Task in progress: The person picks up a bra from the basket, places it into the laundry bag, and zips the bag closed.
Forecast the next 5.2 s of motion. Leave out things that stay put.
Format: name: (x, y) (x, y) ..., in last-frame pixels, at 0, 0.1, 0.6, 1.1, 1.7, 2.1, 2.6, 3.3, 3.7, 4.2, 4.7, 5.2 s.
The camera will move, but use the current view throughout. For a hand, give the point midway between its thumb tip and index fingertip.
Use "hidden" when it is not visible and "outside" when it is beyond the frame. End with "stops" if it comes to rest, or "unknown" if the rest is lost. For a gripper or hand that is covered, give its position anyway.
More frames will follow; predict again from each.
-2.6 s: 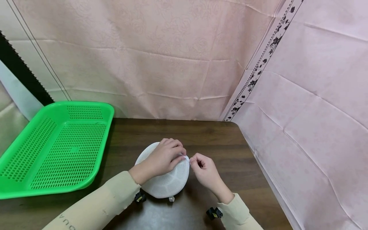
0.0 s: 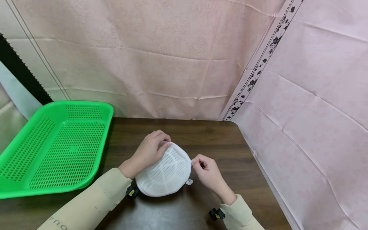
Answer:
left hand: (169, 144) (169, 144) (182, 153) (184, 160) (182, 156) (180, 154) (178, 151) (174, 147) (174, 146) (169, 146) (163, 149) (156, 156)
right hand: (192, 164) (192, 164) (193, 165) (191, 166) (190, 162) (190, 163) (190, 164) (195, 165) (195, 163) (197, 161) (192, 157) (183, 165)

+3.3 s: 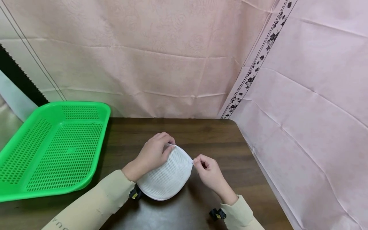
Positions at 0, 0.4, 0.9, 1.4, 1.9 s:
left hand: (172, 146) (172, 145) (167, 145) (161, 149) (154, 155)
right hand: (193, 164) (194, 162) (195, 160) (191, 156) (182, 164)

